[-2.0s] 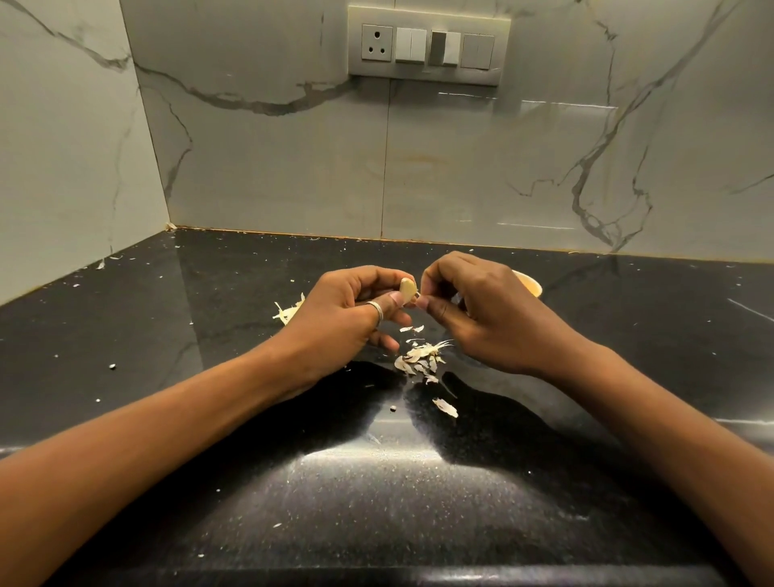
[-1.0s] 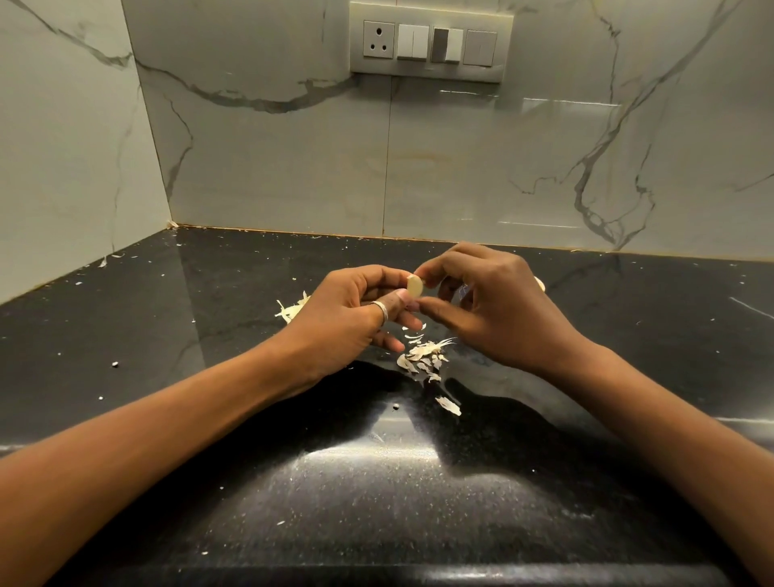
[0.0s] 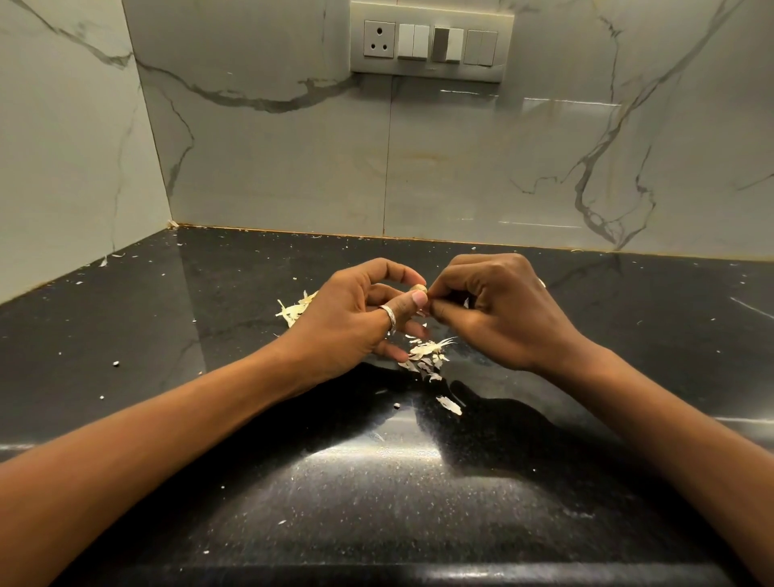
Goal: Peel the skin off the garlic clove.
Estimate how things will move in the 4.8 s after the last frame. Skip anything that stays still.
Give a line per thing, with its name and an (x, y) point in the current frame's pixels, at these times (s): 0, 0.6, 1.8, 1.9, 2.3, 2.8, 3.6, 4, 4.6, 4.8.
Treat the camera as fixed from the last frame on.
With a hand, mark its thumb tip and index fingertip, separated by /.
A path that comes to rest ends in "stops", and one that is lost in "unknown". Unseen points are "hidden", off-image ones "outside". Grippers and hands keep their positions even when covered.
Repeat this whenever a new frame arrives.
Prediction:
pale yellow garlic clove: (421, 292) (411, 286) (405, 279) (406, 280) (400, 275) (389, 271) (405, 281) stops
left hand: (422, 300)/(424, 289) (407, 281)/(419, 277) (407, 285)/(412, 268) (407, 285)/(412, 270) (402, 276)/(404, 264) (390, 267)/(388, 263) (407, 284)/(404, 277) (409, 285)/(407, 281) (400, 282)/(407, 276) (398, 278)/(407, 275)
right hand: (427, 301)/(432, 309) (430, 309)/(439, 324) (421, 295)/(422, 289) (421, 296)/(422, 292) (424, 301)/(425, 302) (427, 303)/(428, 303) (409, 307)/(425, 294) (422, 297)/(431, 295) (421, 299)/(426, 298) (419, 300)/(425, 297)

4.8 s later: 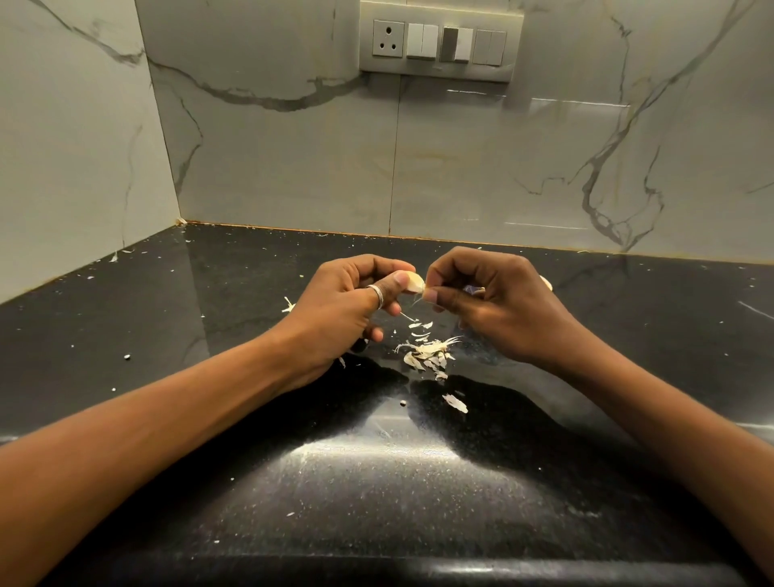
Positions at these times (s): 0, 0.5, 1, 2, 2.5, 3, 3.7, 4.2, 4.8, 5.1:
left hand: (405, 277)/(414, 274) (412, 281)/(415, 273) (419, 286)/(411, 284) (411, 282)/(410, 274) (423, 292)/(420, 279) (414, 288)/(420, 277) (410, 284)/(417, 270) (418, 295)/(425, 278) (419, 298)/(431, 276) (420, 299)/(432, 276)
right hand: (426, 299)/(432, 296) (425, 298)/(429, 295) (419, 297)/(431, 285) (428, 295)/(434, 292) (433, 298)/(433, 310) (432, 297)/(433, 309) (434, 290)/(451, 310) (426, 292)/(432, 298) (430, 294)/(430, 308) (435, 294)/(434, 310)

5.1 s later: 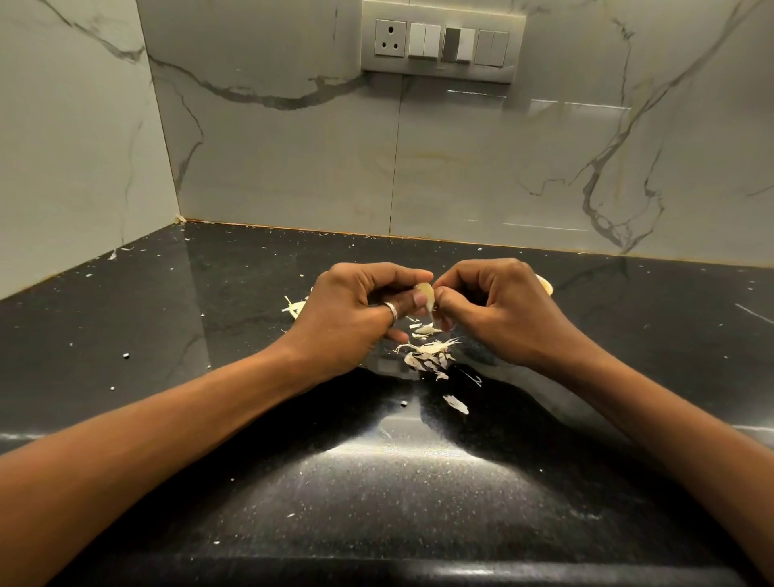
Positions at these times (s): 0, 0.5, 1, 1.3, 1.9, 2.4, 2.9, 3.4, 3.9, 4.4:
pale yellow garlic clove: (426, 293) (416, 285) (413, 277) (412, 275) (415, 280) (416, 279) (417, 280) (423, 281) (415, 274) (412, 275)
left hand: (421, 300)/(433, 276) (417, 294)/(423, 270) (415, 288)/(417, 267) (414, 285)/(415, 267) (415, 283)/(416, 274) (416, 284)/(408, 281) (418, 287)/(405, 282) (419, 284)/(411, 279) (405, 267)/(402, 264) (405, 274)/(403, 262)
right hand: (436, 294)/(435, 310) (428, 295)/(427, 294) (417, 307)/(428, 282) (417, 307)/(428, 285) (426, 295)/(434, 296) (422, 286)/(433, 293) (423, 287)/(433, 295) (431, 290)/(440, 294) (437, 301)/(441, 302) (437, 295)/(446, 298)

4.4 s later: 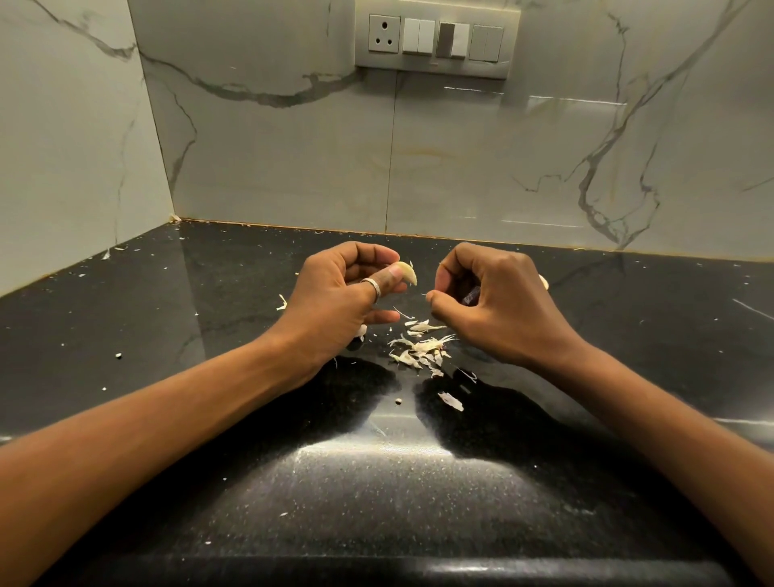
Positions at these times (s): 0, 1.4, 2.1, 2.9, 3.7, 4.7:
pale yellow garlic clove: (406, 272) (411, 277) (412, 280) (418, 280) (428, 274) (421, 282)
left hand: (399, 271)/(397, 259) (407, 274)/(407, 262) (412, 280)/(406, 274) (417, 299)/(424, 273) (392, 276)/(398, 275) (398, 279)/(400, 291)
right hand: (432, 293)/(441, 295) (431, 288)/(430, 284) (420, 291)/(407, 277) (425, 284)/(421, 278) (432, 289)/(426, 265) (425, 292)/(419, 269)

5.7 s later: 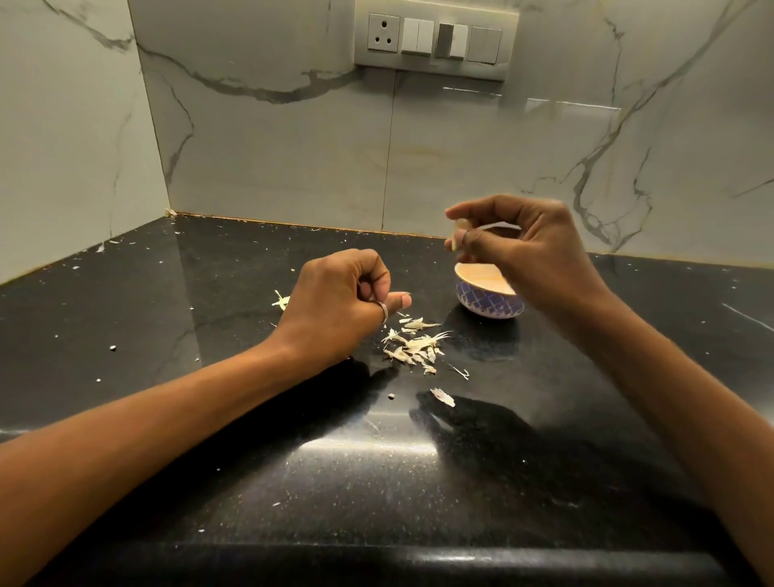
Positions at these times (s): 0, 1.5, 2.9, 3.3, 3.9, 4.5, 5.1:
white-skinned garlic clove: hidden (346, 323) (368, 303) (353, 268) (362, 248) (391, 255) (380, 264)
pile of garlic peels: (415, 345) (413, 349) (435, 359) stops
left hand: (410, 298)/(378, 299) (320, 265)/(347, 255) (379, 324)/(376, 307) (364, 278)/(360, 271) (370, 259)/(364, 242) (389, 273)/(381, 248) (383, 287)/(393, 279)
right hand: (461, 235)/(453, 218) (394, 305)/(381, 314) (415, 288)/(393, 303) (415, 278)/(397, 289) (399, 264)/(389, 263) (398, 265)/(381, 245) (394, 266)/(374, 257)

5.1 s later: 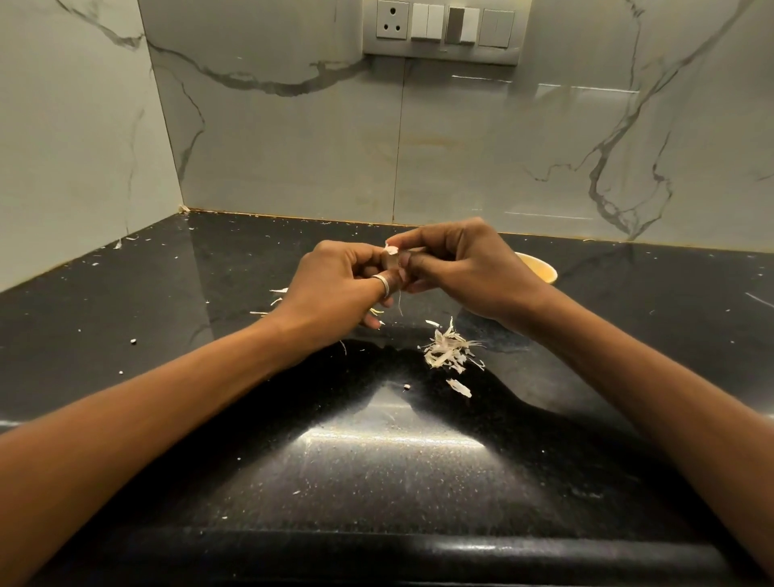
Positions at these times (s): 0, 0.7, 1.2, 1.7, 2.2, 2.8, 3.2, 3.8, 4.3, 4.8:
white-skinned garlic clove: (393, 255) (394, 265) (394, 275) (392, 288) (395, 278) (396, 278) (390, 278) (391, 267) (394, 278) (386, 277)
left hand: (396, 278)/(406, 271) (401, 269)/(399, 297) (396, 274)/(392, 300) (388, 292)/(383, 326) (401, 286)/(404, 309) (403, 286)/(409, 306) (391, 286)/(398, 311) (401, 275)/(404, 294) (405, 289)/(408, 313) (395, 283)/(399, 309)
right hand: (408, 257)/(386, 249) (400, 261)/(390, 264) (405, 269)/(400, 280) (397, 288)/(417, 298) (407, 265)/(407, 286) (405, 270)/(399, 285) (397, 269)/(396, 283) (403, 261)/(393, 270) (403, 268)/(401, 284) (396, 266)/(392, 280)

